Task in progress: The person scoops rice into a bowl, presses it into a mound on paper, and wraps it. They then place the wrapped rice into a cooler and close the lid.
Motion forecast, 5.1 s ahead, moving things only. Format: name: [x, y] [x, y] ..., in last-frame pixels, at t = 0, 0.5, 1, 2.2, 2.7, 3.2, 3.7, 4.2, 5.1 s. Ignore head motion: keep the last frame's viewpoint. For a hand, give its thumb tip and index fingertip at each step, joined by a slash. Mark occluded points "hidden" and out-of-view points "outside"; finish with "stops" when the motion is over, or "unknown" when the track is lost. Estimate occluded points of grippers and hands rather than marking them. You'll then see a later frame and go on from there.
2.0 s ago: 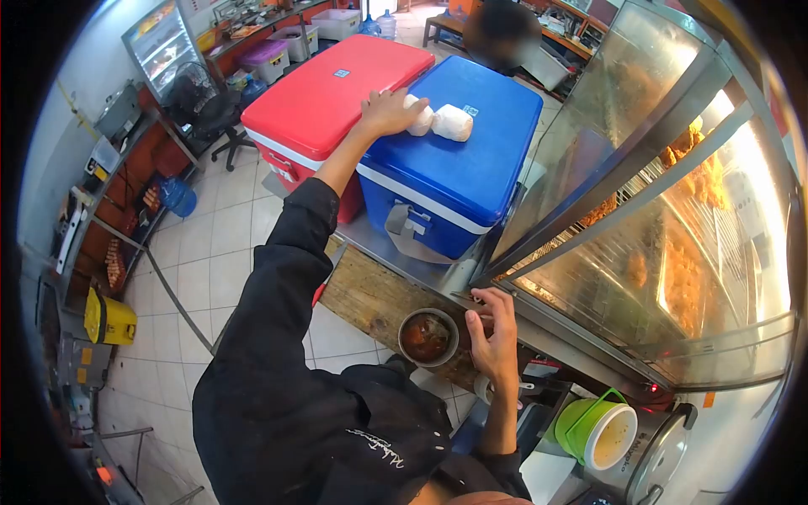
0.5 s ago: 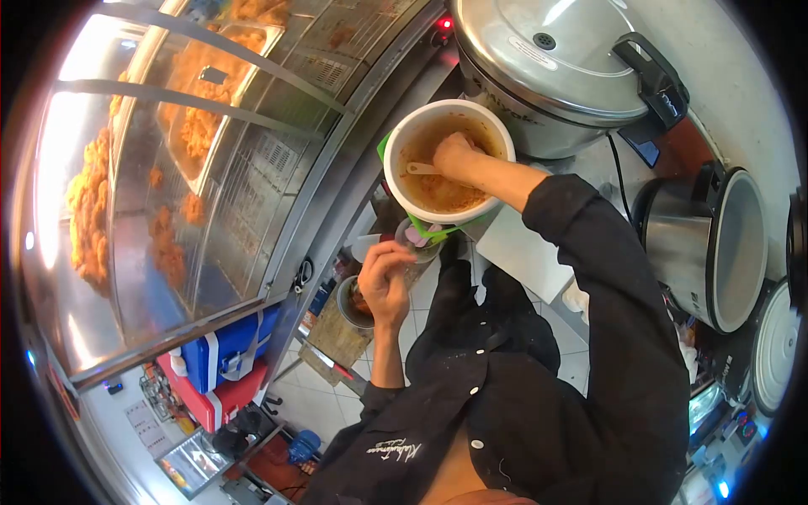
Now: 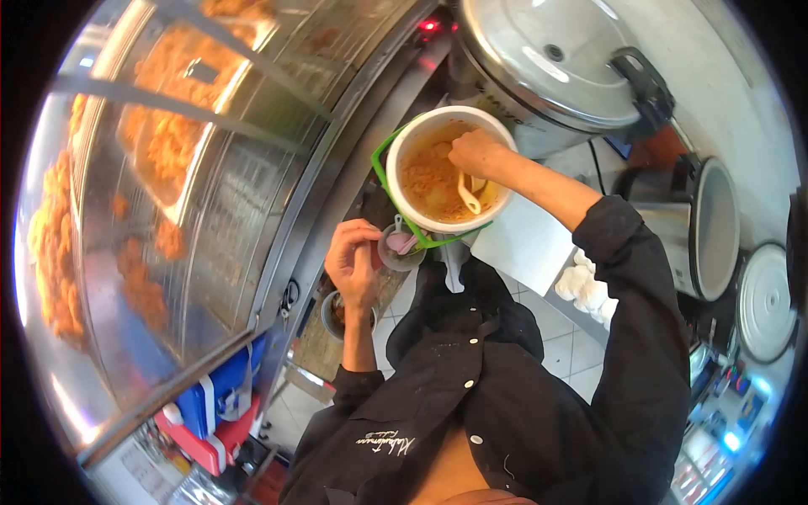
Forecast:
small yellow and white bowl: hidden hidden [413, 175] [349, 160] [356, 159] [364, 158] [368, 155] [371, 155] [447, 181]
plastic rice paddle: [468, 196] [468, 196] [468, 196] [451, 149] [438, 194] [440, 193] [421, 180] [427, 183] [462, 181]
left hand: [368, 237]/[376, 235] [364, 210]/[374, 212] [355, 210]/[387, 166] [355, 174]/[337, 149] unknown
right hand: [464, 158]/[467, 160] [458, 166]/[455, 160] [467, 208]/[464, 199] [470, 161]/[472, 159] [456, 201]/[462, 198] [466, 173]/[472, 172] [438, 189]/[445, 190] [454, 183]/[458, 185] [503, 221]/[505, 207]

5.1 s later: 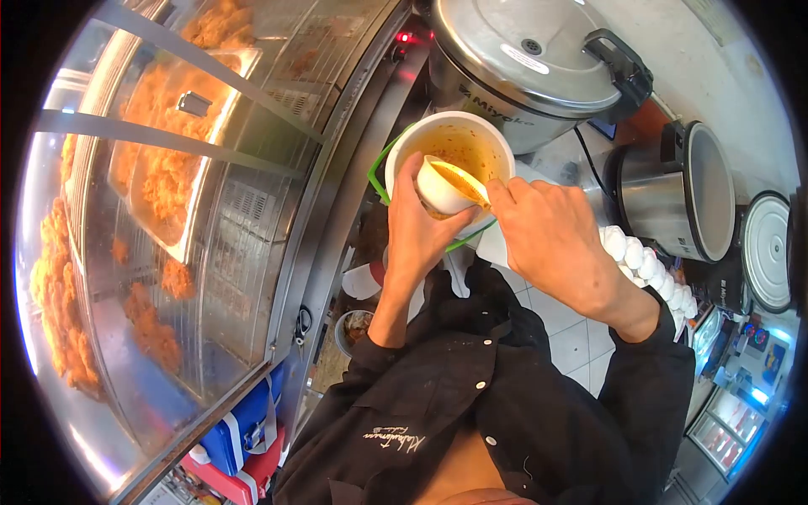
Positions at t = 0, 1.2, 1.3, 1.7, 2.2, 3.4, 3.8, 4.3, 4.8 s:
small yellow and white bowl: [448, 186] [378, 184] [378, 185] [381, 184] [382, 183] [446, 186] [444, 177] [442, 186] [376, 171]
plastic rice paddle: [465, 183] [441, 193] [431, 164] hidden hidden [464, 171] [482, 159] [456, 188] [464, 173]
portion of yellow rice: hidden [380, 184] [380, 185] [384, 183] [386, 183] hidden [444, 176] [409, 173] [377, 171]
left hand: [463, 201]/[416, 153] [414, 187]/[360, 175] [415, 187]/[359, 175] [419, 187]/[360, 171] [413, 184]/[363, 172] [460, 205]/[421, 160] [474, 197]/[427, 151] [467, 204]/[419, 153] [414, 177]/[348, 150]
right hand: [511, 215]/[510, 202] [465, 191]/[473, 189] [455, 175]/[462, 173] [467, 175]/[472, 170] [447, 194]/[451, 190] [501, 193]/[503, 186] [525, 181]/[529, 174] [504, 178]/[507, 183] [482, 169]/[488, 167]

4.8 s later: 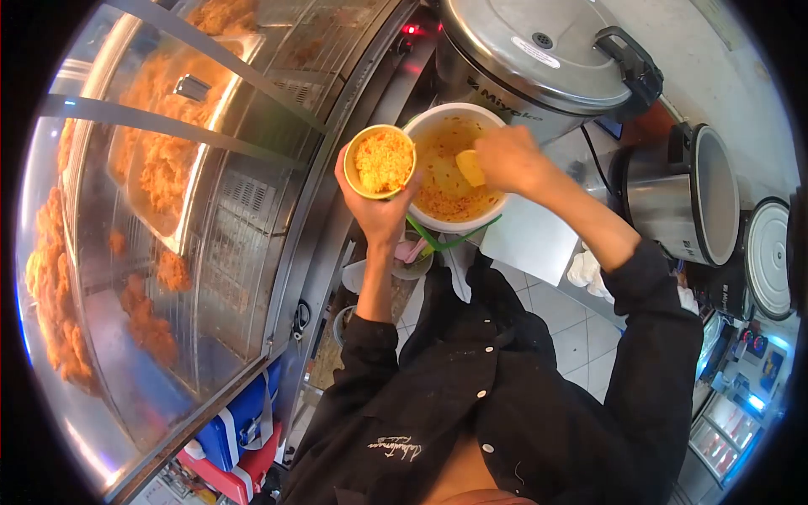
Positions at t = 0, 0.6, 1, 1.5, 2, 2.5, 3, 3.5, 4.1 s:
small yellow and white bowl: [380, 162] [392, 144] [391, 147] [370, 183] [449, 171] [430, 165] [408, 162] [384, 164] [371, 170]
plastic rice paddle: [471, 167] [461, 169] [454, 171] [445, 173] [460, 166] [471, 152] [486, 116] hidden hidden
portion of yellow rice: [381, 162] [394, 144] [393, 147] [371, 183] [448, 170] [424, 171] [408, 162] [384, 164] [372, 170]
left hand: [420, 169]/[352, 140] [430, 157]/[366, 120] [430, 160]/[368, 122] [401, 202]/[359, 151] [475, 193]/[431, 137] [467, 181]/[407, 129] [445, 174]/[387, 132] [422, 169]/[356, 143] [413, 174]/[342, 152]
right hand: [489, 163]/[495, 162] [446, 197]/[452, 191] [442, 171]/[452, 177] [481, 169]/[484, 174] [495, 209]/[494, 181] [525, 164]/[523, 171] [532, 132]/[537, 145] [448, 170]/[452, 170] [451, 178]/[454, 180]

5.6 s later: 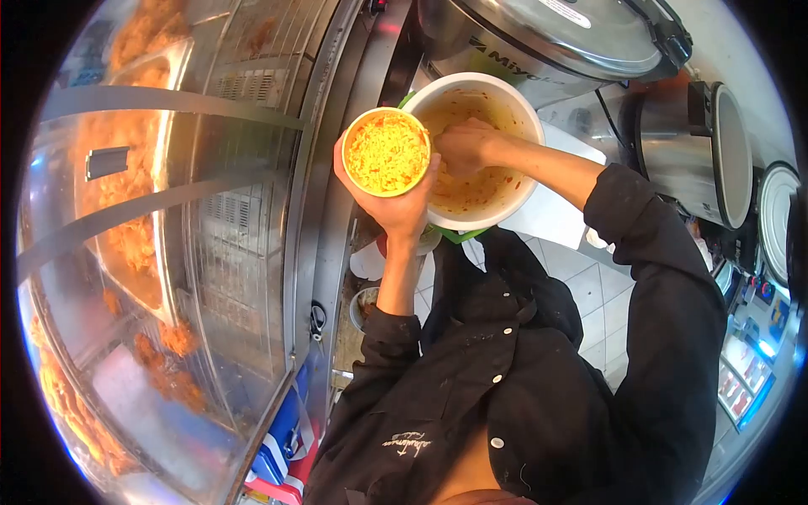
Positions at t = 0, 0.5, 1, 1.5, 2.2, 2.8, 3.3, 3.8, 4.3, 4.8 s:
small yellow and white bowl: [386, 153] [377, 159] [426, 191] [468, 171] [442, 183] [404, 150] [400, 152] [393, 181] [470, 161] [473, 165]
plastic rice paddle: hidden [448, 171] [484, 134] [506, 124] [465, 130] [454, 161] [447, 180] [478, 134] [477, 123] [472, 142]
portion of yellow rice: [386, 153] [377, 159] [426, 191] [469, 169] [439, 190] [404, 150] [400, 152] [393, 181] [470, 161] [461, 184]
left hand: [441, 155]/[343, 130] [430, 170]/[339, 133] [456, 208]/[394, 151] [507, 189]/[426, 134] [483, 198]/[410, 140] [454, 161]/[363, 120] [450, 161]/[357, 124] [437, 193]/[357, 145] [510, 175]/[431, 122] [511, 182]/[434, 123]
right hand: [456, 164]/[458, 158] [480, 155]/[483, 153] [556, 137]/[549, 126] [591, 204]/[591, 188] [553, 167]/[538, 160] [475, 167]/[476, 161] [465, 157]/[473, 155] [551, 129]/[544, 129] [576, 200]/[567, 154] [565, 188]/[554, 182]

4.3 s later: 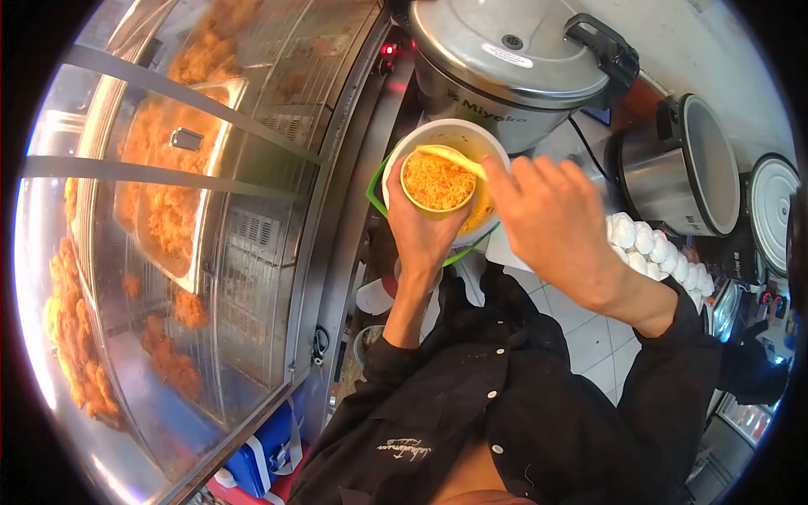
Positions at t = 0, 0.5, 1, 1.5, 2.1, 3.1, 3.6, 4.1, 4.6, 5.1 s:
small yellow and white bowl: [438, 181] [438, 181] [430, 178] [364, 199] [549, 245] [524, 220] [526, 218] [532, 216] [508, 171] [469, 191]
plastic rice paddle: [454, 159] [456, 179] [450, 170] [431, 187] [458, 192] stops
white wrapping paper sheet: [508, 245] [508, 245] [508, 245] [508, 245] [508, 245] [508, 245] [508, 245] [508, 245] [508, 245] [570, 217]
portion of yellow rice: [438, 181] [430, 197] [425, 193] [373, 202] [570, 245] hidden hidden hidden hidden [536, 215]
left hand: [471, 191]/[408, 152] [474, 198]/[409, 152] [469, 202]/[413, 148] [432, 217]/[353, 174] [595, 288]/[572, 191] [509, 255]/[513, 238] [504, 256]/[508, 241] [502, 259]/[507, 243] [519, 267]/[528, 255] [531, 253]/[528, 250]
right hand: [507, 190]/[489, 154] [506, 189]/[503, 190] [501, 174]/[495, 175] [470, 190]/[466, 163] [626, 248]/[612, 227] [532, 219]/[548, 199] [537, 229]/[547, 200] [538, 228]/[548, 198] [547, 203]/[563, 139] [584, 213]/[587, 198]

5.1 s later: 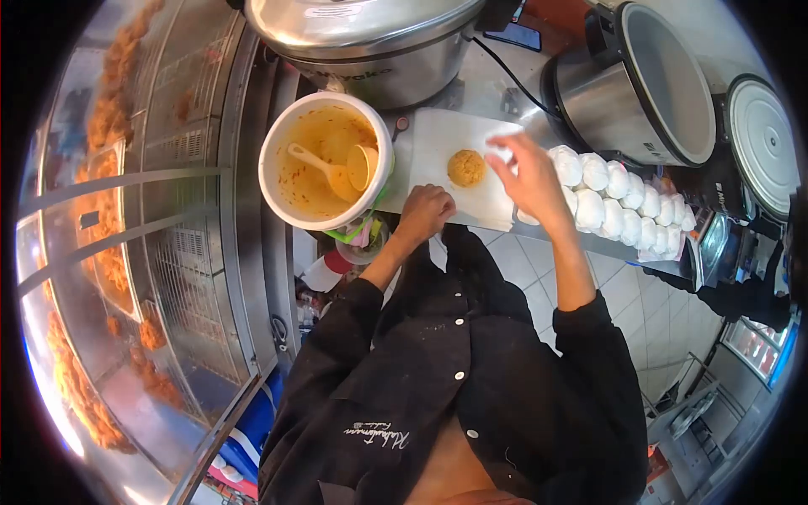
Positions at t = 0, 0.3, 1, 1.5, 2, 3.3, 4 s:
left hand: [452, 208]/[449, 205] [454, 192]/[454, 185] [457, 159]/[454, 156] [467, 204]/[469, 183] [478, 198]/[478, 163] [466, 193]/[467, 169] [445, 182]/[455, 154]
right hand: [487, 158]/[491, 139] [477, 201]/[477, 192] [482, 165]/[484, 165] [479, 155]/[485, 156] [484, 137]/[494, 115] [486, 171]/[481, 163] [488, 182]/[485, 167]

